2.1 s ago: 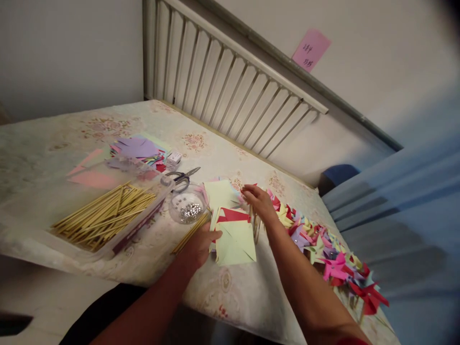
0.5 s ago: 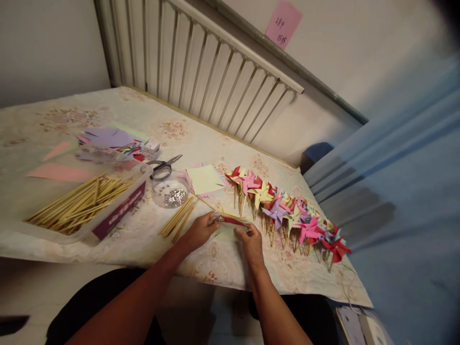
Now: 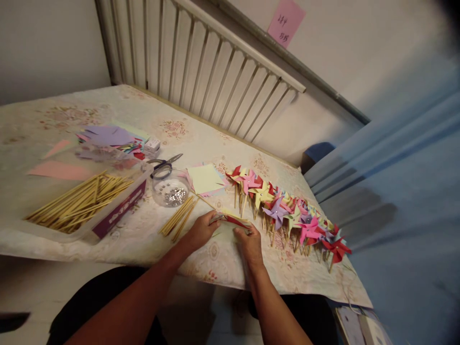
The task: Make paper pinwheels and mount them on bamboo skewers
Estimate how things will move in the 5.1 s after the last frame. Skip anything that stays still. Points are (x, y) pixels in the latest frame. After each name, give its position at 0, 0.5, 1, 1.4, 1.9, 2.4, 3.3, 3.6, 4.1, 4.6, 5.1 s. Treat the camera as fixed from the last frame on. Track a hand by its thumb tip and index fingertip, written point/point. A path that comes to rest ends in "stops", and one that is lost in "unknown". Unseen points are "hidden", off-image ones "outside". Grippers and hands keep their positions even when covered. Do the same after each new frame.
stack of green, yellow and red paper squares: (231, 221) (231, 224) (231, 225) (231, 225) (226, 220) (230, 228) (266, 267) (263, 269) (264, 274) (266, 277) (261, 275)
left hand: (220, 224)/(223, 221) (223, 226)/(225, 224) (225, 226)/(227, 221) (225, 226)/(233, 216) (221, 218)/(227, 210) (225, 228)/(229, 217) (265, 267)/(262, 246) (259, 263)/(261, 251) (260, 266)/(263, 253) (270, 286)/(266, 262) (264, 282)/(261, 259)
right hand: (236, 229)/(236, 220) (235, 230)/(237, 222) (237, 228)/(237, 220) (235, 226)/(236, 216) (245, 222)/(250, 215) (252, 254)/(253, 244) (274, 298)/(273, 284) (274, 302)/(273, 289) (275, 301)/(273, 289) (282, 297)/(274, 285) (279, 292)/(273, 280)

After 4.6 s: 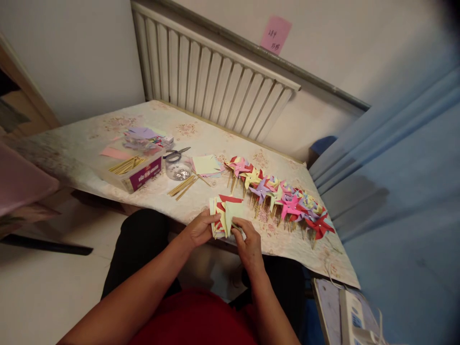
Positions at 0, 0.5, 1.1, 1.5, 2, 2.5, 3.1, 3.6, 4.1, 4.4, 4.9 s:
stack of green, yellow and red paper squares: (226, 215) (225, 216) (226, 217) (230, 219) (231, 223) (231, 223) (230, 223) (230, 222) (230, 223) (230, 224) (231, 227)
left hand: (224, 216)/(229, 209) (224, 218)/(229, 209) (226, 218)/(229, 211) (231, 221)/(234, 215) (232, 224)/(235, 220) (232, 223)/(234, 216) (228, 221)/(230, 214) (227, 222)/(228, 214) (228, 222)/(229, 215) (230, 223)/(232, 219) (230, 224)/(235, 217)
right hand: (235, 228)/(231, 221) (236, 227)/(233, 221) (232, 227)/(236, 217) (229, 225)/(237, 215) (233, 224)/(236, 219) (240, 225)/(239, 222) (247, 225)/(244, 228) (247, 226)/(246, 232) (245, 227)/(242, 230) (239, 228)/(236, 231) (235, 229)/(230, 227)

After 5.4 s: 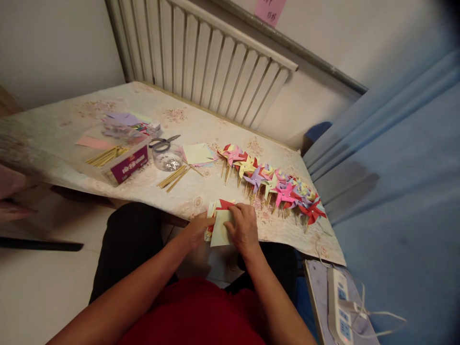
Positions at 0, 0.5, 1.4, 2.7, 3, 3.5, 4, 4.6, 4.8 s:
stack of green, yellow and red paper squares: (223, 222) (223, 223) (221, 217) (219, 221) (219, 221) (217, 217) stops
left hand: (225, 221)/(230, 214) (221, 218)/(227, 216) (214, 211)/(220, 208) (218, 215)/(224, 212) (212, 206)/(223, 212) (215, 215)/(218, 210) (215, 212)/(218, 207) stops
right hand: (228, 220)/(228, 209) (230, 220)/(231, 222) (242, 239)/(237, 244) (224, 215)/(223, 216) (223, 215)/(222, 213) (233, 207)/(240, 197) (229, 210)/(223, 212) (228, 213)/(224, 212) (225, 217)/(223, 211)

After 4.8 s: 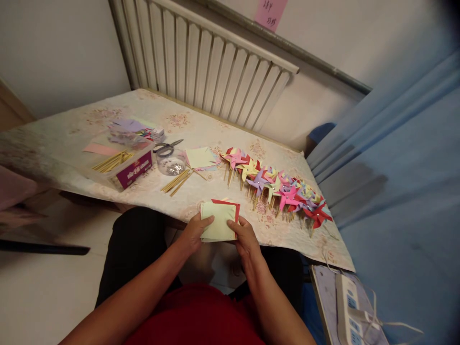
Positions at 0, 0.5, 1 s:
stack of green, yellow and red paper squares: (219, 220) (212, 205) (213, 157)
left hand: (218, 217)/(219, 210) (209, 200)/(211, 196) (198, 169)/(203, 176)
right hand: (228, 221)/(227, 215) (219, 201)/(217, 200) (218, 153)/(217, 155)

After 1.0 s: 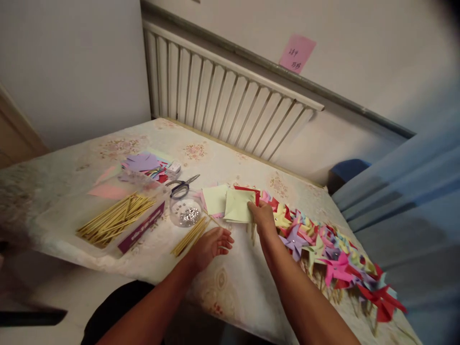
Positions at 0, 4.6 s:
stack of green, yellow and red paper squares: (241, 205) (203, 197)
purple paper squares with diagonal cuts: (143, 162) (176, 155)
right hand: (248, 202)/(246, 202) (184, 153)/(184, 154)

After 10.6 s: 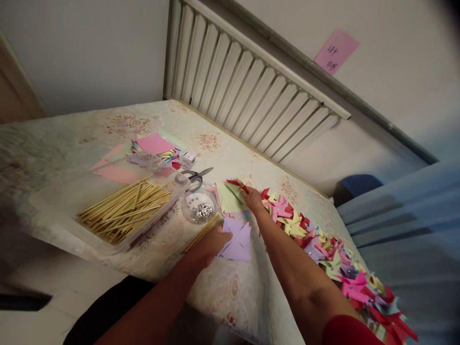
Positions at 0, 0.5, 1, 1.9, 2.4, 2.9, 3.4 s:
stack of green, yellow and red paper squares: (239, 192) (255, 187) (263, 194) (264, 209) (263, 210) (258, 213) (247, 218)
right hand: (242, 191)/(239, 193) (261, 184)/(257, 182) (272, 195)/(269, 192) (272, 213)/(268, 210) (271, 217)/(266, 211) (267, 221)/(261, 214) (256, 228)/(249, 221)

